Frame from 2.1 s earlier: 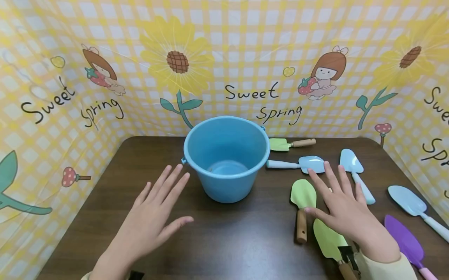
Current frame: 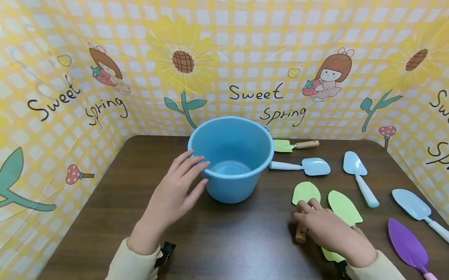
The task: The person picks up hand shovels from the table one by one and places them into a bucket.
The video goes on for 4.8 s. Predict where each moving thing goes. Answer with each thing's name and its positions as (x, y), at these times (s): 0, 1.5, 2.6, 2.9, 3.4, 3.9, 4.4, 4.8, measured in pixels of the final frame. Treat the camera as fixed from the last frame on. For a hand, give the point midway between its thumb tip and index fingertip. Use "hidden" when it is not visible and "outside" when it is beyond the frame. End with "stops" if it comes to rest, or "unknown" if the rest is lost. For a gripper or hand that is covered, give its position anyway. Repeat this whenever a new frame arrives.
green shovel with wooden handle: (305, 201) (305, 197) (311, 164) (307, 155) (294, 142) (274, 129) (257, 125) (246, 116)
right hand: (294, 224) (287, 213) (300, 175) (296, 165) (282, 153) (262, 137) (246, 130) (236, 123)

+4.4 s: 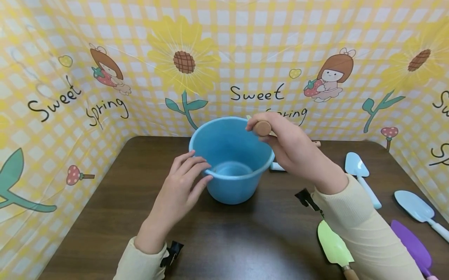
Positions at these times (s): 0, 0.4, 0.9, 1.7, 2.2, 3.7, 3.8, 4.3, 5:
green shovel with wooden handle: (259, 126) (247, 116) (236, 130) (221, 140) (217, 152) (230, 173) stops
right hand: (247, 131) (237, 124) (223, 116) (205, 124) (205, 140) (204, 140) (205, 135) (224, 111) (254, 107)

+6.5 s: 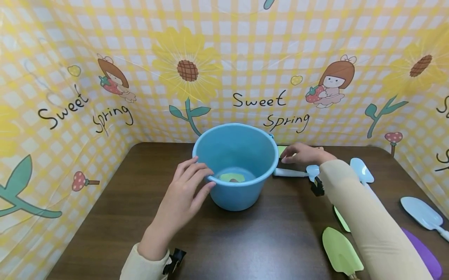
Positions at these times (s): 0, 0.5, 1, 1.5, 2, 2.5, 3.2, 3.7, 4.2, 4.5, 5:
light blue plastic shovel: (305, 173) (299, 174) (298, 174) (286, 166) (297, 166) (305, 159) (307, 149) (301, 138) (291, 127) (283, 118) (263, 110)
right hand: (273, 159) (267, 172) (268, 173) (269, 167) (273, 160) (279, 148) (280, 135) (277, 120) (268, 110) (261, 103) (240, 95)

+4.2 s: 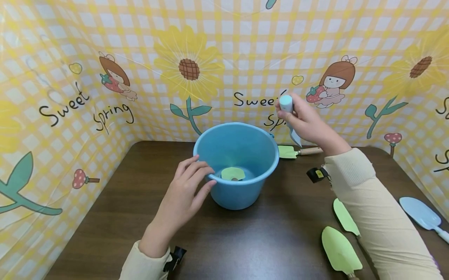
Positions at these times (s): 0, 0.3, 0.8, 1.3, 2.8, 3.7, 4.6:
light blue plastic shovel: (292, 126) (284, 117) (265, 109) (245, 109) (223, 146) (227, 168) (230, 174)
right hand: (269, 109) (262, 102) (242, 94) (219, 92) (200, 145) (209, 171) (210, 159)

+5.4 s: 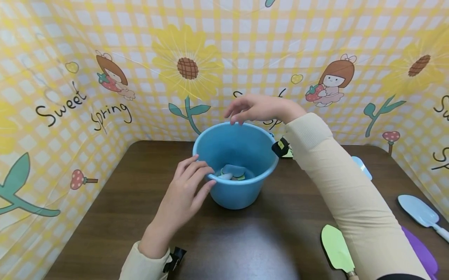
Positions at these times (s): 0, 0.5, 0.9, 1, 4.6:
green shovel with wooden handle: (289, 152) (289, 152) (289, 152) (289, 152) (303, 151)
right hand: (222, 120) (248, 105) (275, 102) (281, 104) (317, 144)

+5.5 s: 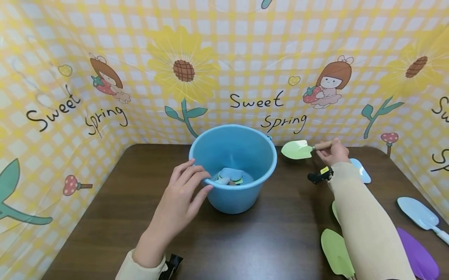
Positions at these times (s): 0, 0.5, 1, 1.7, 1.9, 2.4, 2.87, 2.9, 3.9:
green shovel with wooden handle: (309, 149) (311, 140) (309, 130) (305, 115) (302, 108) (285, 101) (268, 102) (266, 102) (240, 119)
right hand: (320, 140) (324, 129) unknown

